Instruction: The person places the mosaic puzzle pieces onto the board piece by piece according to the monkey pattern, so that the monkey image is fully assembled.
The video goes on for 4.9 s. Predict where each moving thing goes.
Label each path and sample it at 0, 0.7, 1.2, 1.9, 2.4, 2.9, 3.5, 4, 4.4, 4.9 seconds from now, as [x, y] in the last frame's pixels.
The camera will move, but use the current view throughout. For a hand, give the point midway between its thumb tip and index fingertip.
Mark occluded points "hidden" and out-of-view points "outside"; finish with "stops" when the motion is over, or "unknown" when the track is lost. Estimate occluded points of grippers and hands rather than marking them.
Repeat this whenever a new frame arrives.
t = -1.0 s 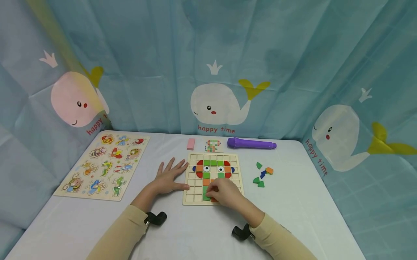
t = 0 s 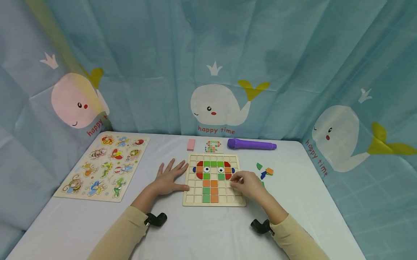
green quarter-circle tile: [257, 181] [257, 180] [247, 181] [230, 184] [222, 190] stops
orange square tile: [270, 171] [270, 171] [270, 171] [270, 171] [270, 171] [270, 171] [269, 171] [269, 171] [268, 171] [257, 170]
right hand: [226, 186] [250, 182] [244, 181] [226, 185] [218, 191] [223, 188] [257, 169] [266, 171] [264, 176] [259, 173]

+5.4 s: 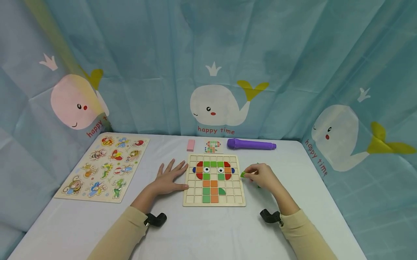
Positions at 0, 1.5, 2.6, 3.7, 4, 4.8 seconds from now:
bright green square tile: [244, 175] [199, 188] stops
green quarter-circle tile: [259, 186] [259, 186] hidden [255, 183] [247, 179] [218, 176]
right hand: [241, 176] [196, 187] [230, 186] [252, 186] [243, 183] [214, 179]

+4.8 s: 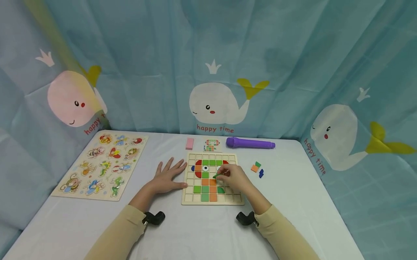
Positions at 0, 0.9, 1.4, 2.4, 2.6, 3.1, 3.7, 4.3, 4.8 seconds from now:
orange square tile: [255, 168] [255, 168] [255, 168] [255, 168] [254, 168] [252, 169] [236, 173] [217, 181] [201, 191]
green quarter-circle tile: [217, 175] [198, 182] stops
right hand: [212, 178] [193, 182] [199, 178] [249, 165] [253, 168] [251, 172] [233, 174] [213, 182] [197, 191]

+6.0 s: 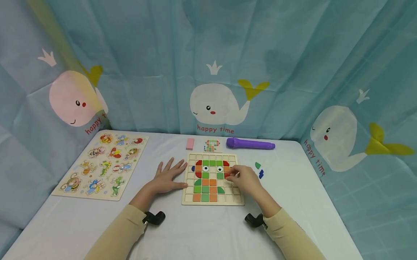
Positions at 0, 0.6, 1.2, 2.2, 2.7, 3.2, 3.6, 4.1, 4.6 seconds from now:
green quarter-circle tile: [257, 165] [258, 165] [258, 165] [251, 166] [236, 171] [225, 175] [213, 178] [194, 189] [189, 197]
right hand: [223, 179] [249, 165] [253, 165] [248, 168] [234, 173] [222, 179] [208, 182] [190, 192] [183, 197]

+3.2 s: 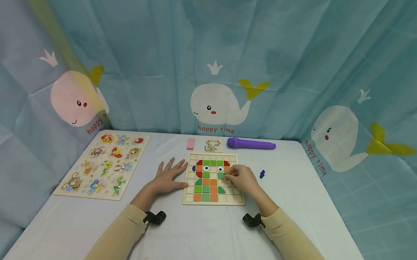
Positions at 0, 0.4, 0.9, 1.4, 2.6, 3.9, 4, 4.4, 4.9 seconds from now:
green quarter-circle tile: [225, 175] [213, 178] [194, 189] [189, 197] stops
blue semicircle tile: [262, 176] [262, 176] [262, 176] [262, 176] hidden [263, 176] [263, 176] [263, 181] [250, 176]
right hand: [222, 178] [209, 182] [190, 192] [184, 197] [230, 176] [257, 178] [258, 178] [259, 184] [245, 176]

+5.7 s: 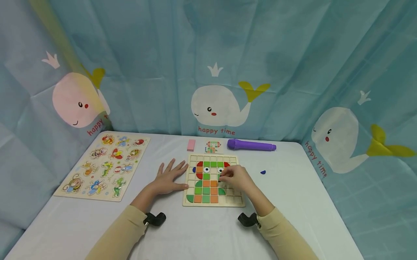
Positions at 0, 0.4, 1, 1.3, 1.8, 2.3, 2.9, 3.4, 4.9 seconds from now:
blue semicircle tile: [221, 176] [201, 183] [189, 190] stops
blue semicircle tile: [263, 172] [263, 172] [263, 172] [263, 172] [263, 172] [263, 172] [262, 171] [261, 172] [198, 180]
right hand: [215, 180] [196, 184] [184, 190] [187, 187] [217, 180] [241, 176] [259, 173] [257, 176] [194, 179]

